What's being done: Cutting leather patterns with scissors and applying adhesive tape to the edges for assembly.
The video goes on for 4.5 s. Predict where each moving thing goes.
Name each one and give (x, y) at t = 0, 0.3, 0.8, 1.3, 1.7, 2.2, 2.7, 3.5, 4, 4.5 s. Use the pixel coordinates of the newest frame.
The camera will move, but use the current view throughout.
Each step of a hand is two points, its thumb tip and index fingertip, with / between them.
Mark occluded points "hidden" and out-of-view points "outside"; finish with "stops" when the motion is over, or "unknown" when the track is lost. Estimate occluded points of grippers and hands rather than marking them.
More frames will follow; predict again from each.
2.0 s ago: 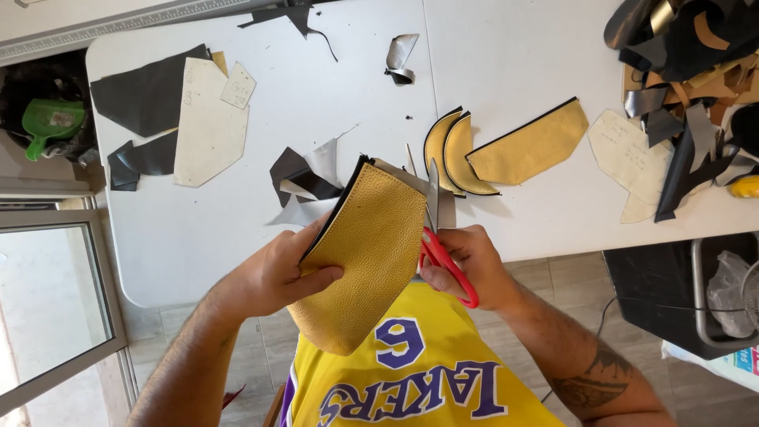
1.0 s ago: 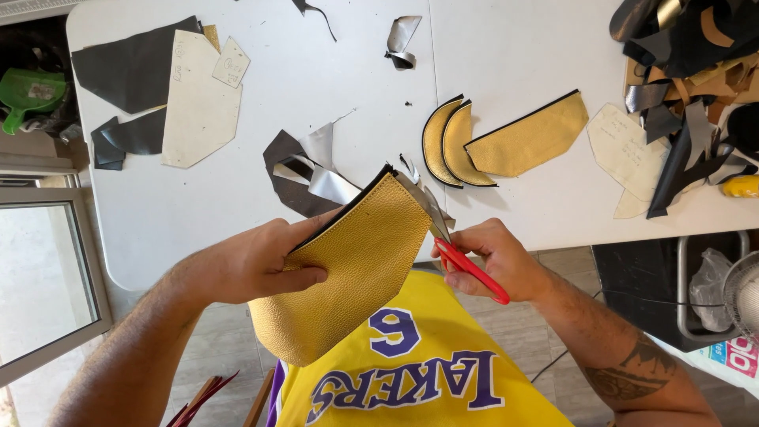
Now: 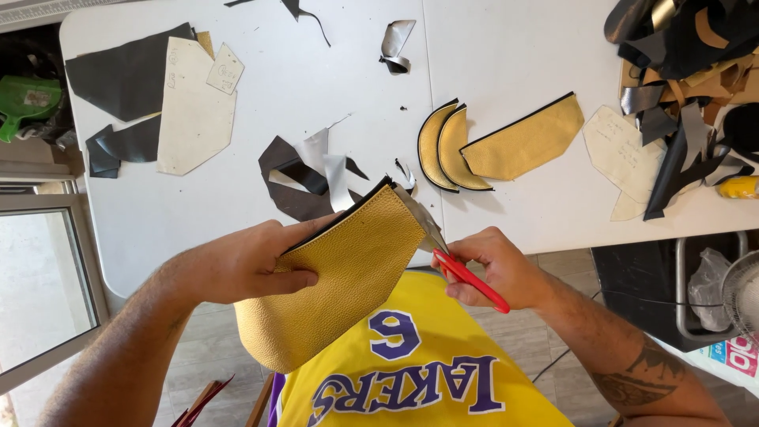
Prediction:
red-handled scissors: (446, 254) (444, 250) (443, 249) (442, 251) (443, 263) (445, 261) (452, 272) (414, 199) (408, 231) (437, 169)
gold leather panel with black edge: (334, 275) (334, 273) (331, 275) (335, 290) (340, 302) (399, 276) (405, 273) (373, 260) (373, 189) (353, 204)
left hand: (314, 276)/(349, 216) (315, 274)/(350, 214) (310, 272)/(347, 214) (316, 283)/(357, 227) (328, 293)/(371, 242) (419, 243)/(417, 238) (428, 221)/(420, 228) (395, 206)/(390, 212) (342, 191)/(355, 165) (322, 221)/(341, 170)
right hand: (445, 288)/(444, 275) (445, 286)/(442, 273) (442, 278)/(439, 265) (436, 277)/(430, 257) (428, 281)/(420, 261) (427, 287)/(420, 264) (420, 282)/(417, 257) (396, 228)/(393, 197) (388, 253)/(392, 242) (412, 185)/(411, 164)

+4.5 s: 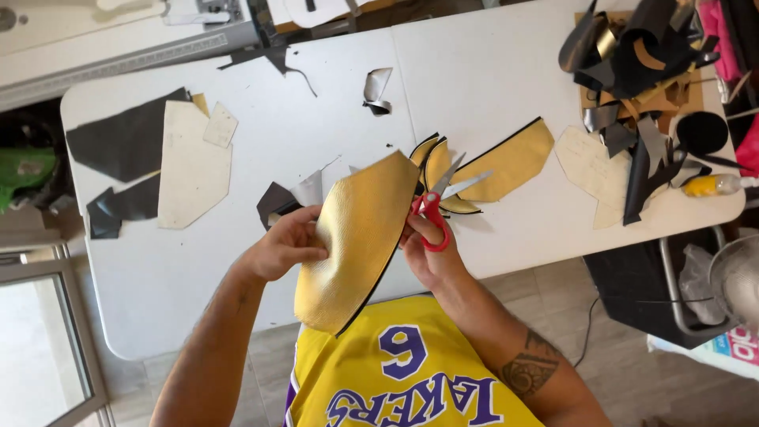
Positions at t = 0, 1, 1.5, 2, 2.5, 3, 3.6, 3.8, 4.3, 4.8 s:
red-handled scissors: (433, 202) (433, 279) (437, 288) (430, 285) (422, 288) (427, 274) (537, 240) stops
gold leather panel with black edge: (358, 241) (356, 286) (355, 297) (348, 300) (348, 314) (353, 319) (276, 248) (329, 255) (520, 167) (509, 179)
left hand: (331, 259)/(345, 211) (368, 261)/(365, 260) (369, 276)/(367, 271) (363, 278)/(359, 275) (374, 288)/(374, 276) (372, 297)/(371, 285) (272, 249)/(253, 242) (330, 255)/(308, 245) (384, 289)/(379, 266) (316, 212)/(318, 211)
right hand: (411, 218)/(407, 199) (433, 313)/(427, 293) (439, 313)/(430, 295) (436, 317)/(424, 291) (425, 311)/(415, 292) (424, 292)/(421, 280) (513, 246)/(544, 247) (479, 243)/(496, 235) (536, 183)/(562, 178) (439, 308)/(445, 300)

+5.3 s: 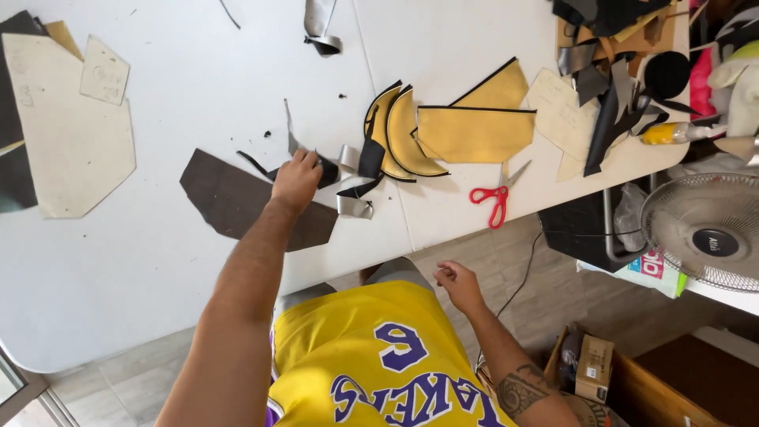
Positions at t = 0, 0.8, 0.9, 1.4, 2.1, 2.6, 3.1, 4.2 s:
gold leather panel with black edge: (474, 134) (474, 134) (474, 134) (474, 134) (474, 134) (474, 134) (474, 134) (462, 147)
large paper pattern: (71, 130) (71, 130) (75, 116) (213, 109) stops
black and silver leather scrap: (306, 164) (281, 154) stops
dark half-moon leather piece: (14, 180) (14, 180) (14, 180) (14, 180) outside (44, 192) (54, 204) (145, 190)
small dark leather pieces: outside outside outside outside outside (14, 247) (44, 268) (159, 248)
left hand: (311, 175)/(315, 169) (150, 157)/(97, 138) (101, 150)/(34, 139) (97, 126)/(67, 97) (72, 107)/(71, 87) (26, 244)/(3, 244) (68, 270)/(17, 257) (402, 131)/(378, 86)
right hand: (437, 273)/(439, 265) (424, 246)/(427, 241) (410, 256)/(413, 251) (346, 276)/(355, 273) (326, 282)/(336, 278) (331, 281)/(340, 278) (323, 286)/(336, 277) (485, 137)/(485, 122)

